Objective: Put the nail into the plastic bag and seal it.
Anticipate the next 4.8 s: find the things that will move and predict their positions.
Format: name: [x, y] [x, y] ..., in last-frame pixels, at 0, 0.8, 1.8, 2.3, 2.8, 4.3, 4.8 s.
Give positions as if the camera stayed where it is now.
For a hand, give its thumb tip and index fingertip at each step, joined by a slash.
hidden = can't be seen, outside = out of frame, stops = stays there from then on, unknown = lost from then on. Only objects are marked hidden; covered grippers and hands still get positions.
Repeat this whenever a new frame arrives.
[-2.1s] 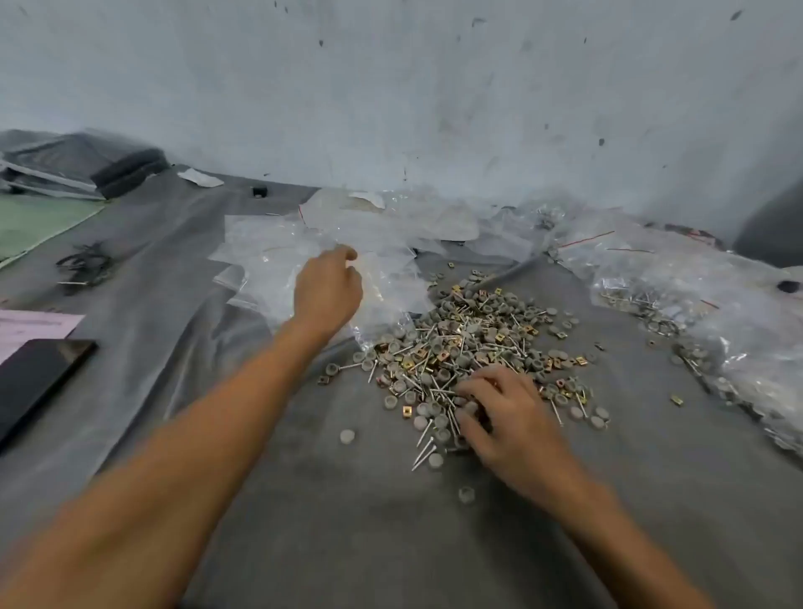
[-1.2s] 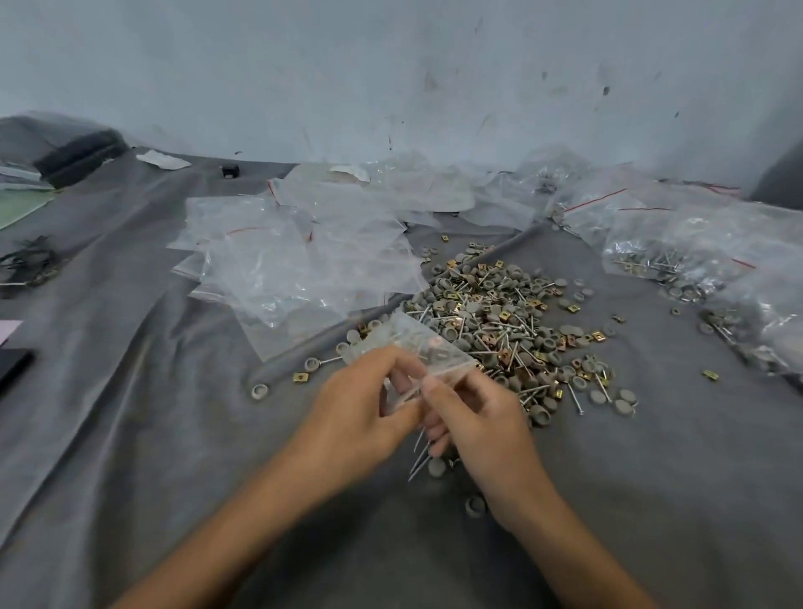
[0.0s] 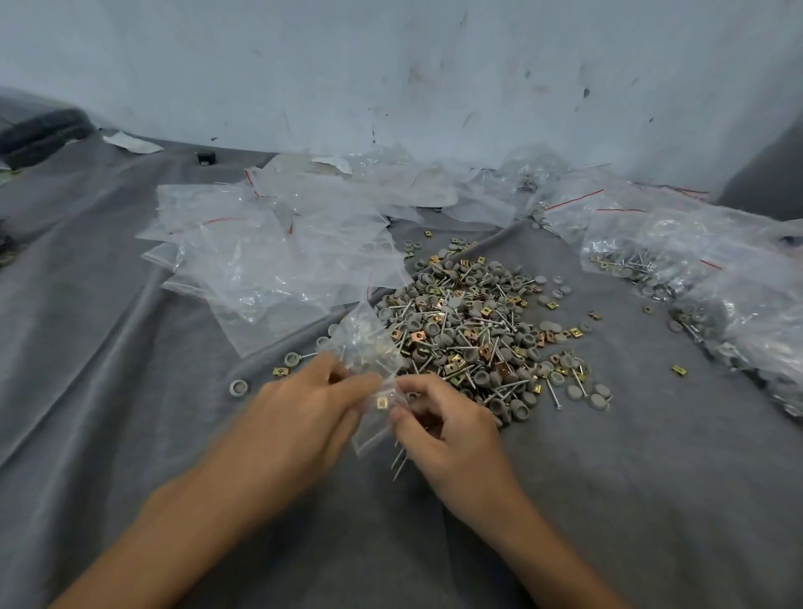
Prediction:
clear zip bag with red seal: [366, 367] [285, 363] [300, 369] [316, 372] [322, 366] [342, 372] [341, 378]
left hand: [371, 400]/[396, 378] [328, 368]/[350, 345] [341, 374]/[361, 347] [338, 360]/[355, 352] [310, 360]/[333, 342] [331, 359]/[352, 340] [338, 364]/[358, 346]
right hand: [393, 408]/[387, 391] [424, 324]/[410, 322] [433, 351]/[420, 347] [394, 350]/[391, 349] [377, 404]/[367, 396] [401, 341]/[376, 329] [399, 324]/[390, 325]

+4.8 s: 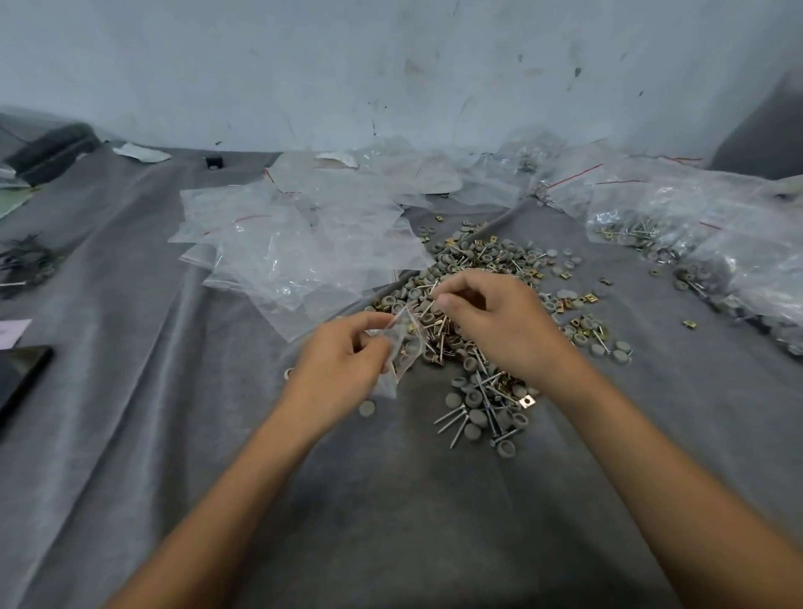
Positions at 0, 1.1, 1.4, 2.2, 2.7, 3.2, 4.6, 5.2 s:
left hand: [389, 336]/[403, 319] [375, 339]/[393, 320] [380, 339]/[395, 321] [369, 332]/[384, 312] [377, 336]/[393, 321] [374, 337]/[392, 318] [374, 334]/[397, 313] [374, 336]/[392, 320]
right hand: [440, 296]/[431, 298] [421, 328]/[416, 327] [433, 286]/[427, 292] [437, 349]/[444, 342] [411, 318]/[407, 314] [435, 342]/[436, 340] [425, 326]/[441, 337] [443, 352]/[461, 354]

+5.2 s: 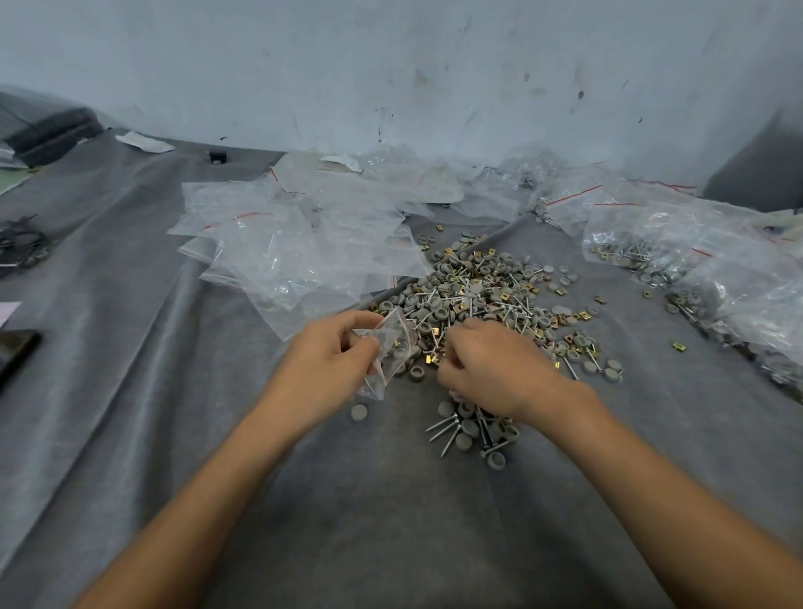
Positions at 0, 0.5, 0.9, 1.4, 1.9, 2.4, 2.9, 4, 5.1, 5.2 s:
silver nail: [440, 424] [440, 424] [440, 424] [440, 424] [440, 424] [434, 420] [391, 323] hidden hidden hidden
silver nail: [443, 432] [443, 432] [443, 432] [443, 432] [443, 432] [443, 432] [443, 432] [398, 342] hidden hidden
right hand: [439, 361]/[456, 363] [407, 336]/[410, 346] [398, 330]/[399, 349] [419, 317]/[405, 314] [443, 430]/[438, 418] [441, 424]/[457, 422] [388, 345]/[392, 341] [416, 342]/[423, 346] [487, 396]/[491, 395] [486, 383]/[488, 386]

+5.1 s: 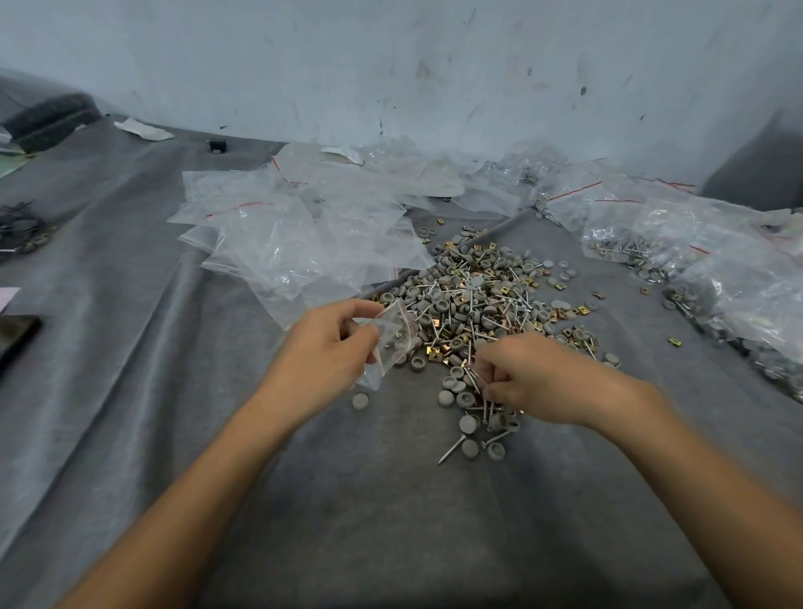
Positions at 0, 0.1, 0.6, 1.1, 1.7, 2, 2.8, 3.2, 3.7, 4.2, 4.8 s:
clear zip bag with red seal: [384, 339] [384, 339] [384, 341] [386, 339] [385, 339] [386, 338] [381, 336] [302, 311] [299, 318] [385, 351] [373, 337]
left hand: [371, 328]/[389, 313] [370, 329]/[388, 314] [373, 331]/[391, 313] [372, 327]/[390, 310] [370, 328]/[388, 310] [371, 327]/[390, 309] [366, 324]/[387, 310] [268, 261]/[295, 249] [278, 269]/[306, 256] [369, 333]/[396, 320] [357, 319]/[380, 303]
right hand: [487, 387]/[491, 385] [486, 374]/[488, 376] [411, 326]/[410, 320] [496, 386]/[474, 385] [488, 384]/[495, 383] [480, 331]/[487, 343] [429, 311]/[420, 311] [447, 348]/[441, 349] [404, 368]/[393, 350] [421, 357]/[427, 354] [411, 318]/[413, 308]

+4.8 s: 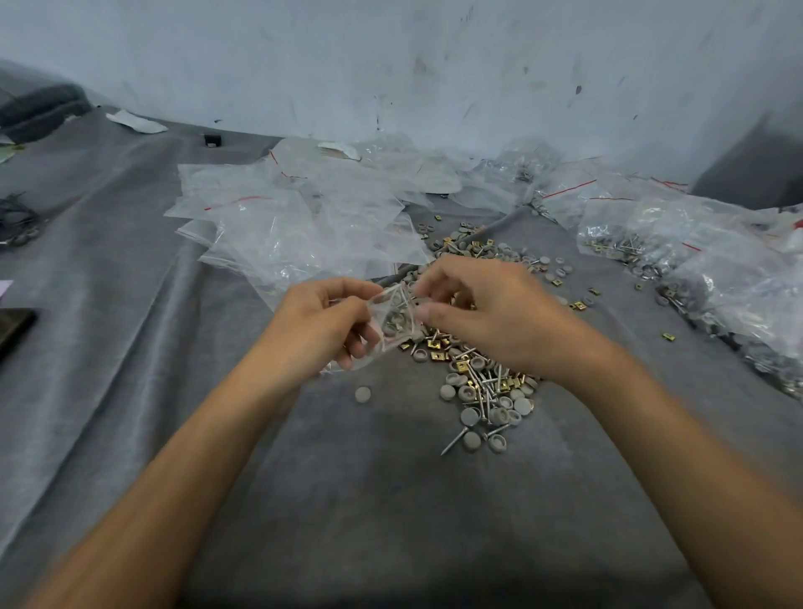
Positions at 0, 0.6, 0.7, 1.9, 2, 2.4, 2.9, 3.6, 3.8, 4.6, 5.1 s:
clear zip bag with red seal: [376, 330] [371, 323] [375, 323] [370, 329] [370, 330] [371, 329] [361, 320] [348, 320] [310, 320] [347, 313] [419, 323]
round grey cap: [447, 392] [447, 392] [447, 392] [447, 392] [447, 392] [447, 392] [426, 393] [380, 294] hidden hidden hidden
left hand: [360, 312]/[383, 297] [355, 308]/[377, 293] [356, 309]/[379, 292] [358, 307]/[379, 291] [359, 307]/[378, 292] [356, 309]/[379, 293] [349, 303]/[370, 287] [341, 295]/[367, 283] [290, 270]/[317, 257] [327, 262]/[356, 248] [377, 282]/[386, 289]
right hand: [416, 310]/[417, 300] [447, 383]/[440, 374] [445, 389]/[433, 381] [403, 298]/[380, 286] [394, 302]/[373, 289] [387, 284]/[380, 275] [429, 389]/[402, 380] [386, 294]/[381, 277] [388, 303]/[381, 287] [376, 377]/[366, 342] [438, 375]/[431, 361]

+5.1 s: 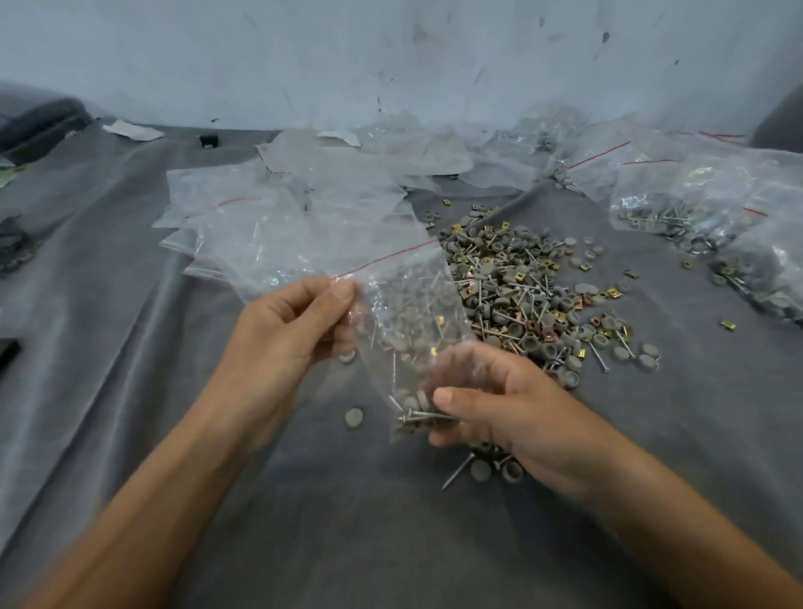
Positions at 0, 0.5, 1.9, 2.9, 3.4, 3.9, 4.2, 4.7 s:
clear zip bag with red seal: [408, 337] [457, 364] [475, 395] hidden hidden outside stops
left hand: [351, 293]/[367, 299] [408, 299]/[411, 320] [461, 336]/[465, 329] unknown
right hand: [435, 397]/[427, 379] [468, 407]/[463, 376] [504, 346]/[509, 351] unknown

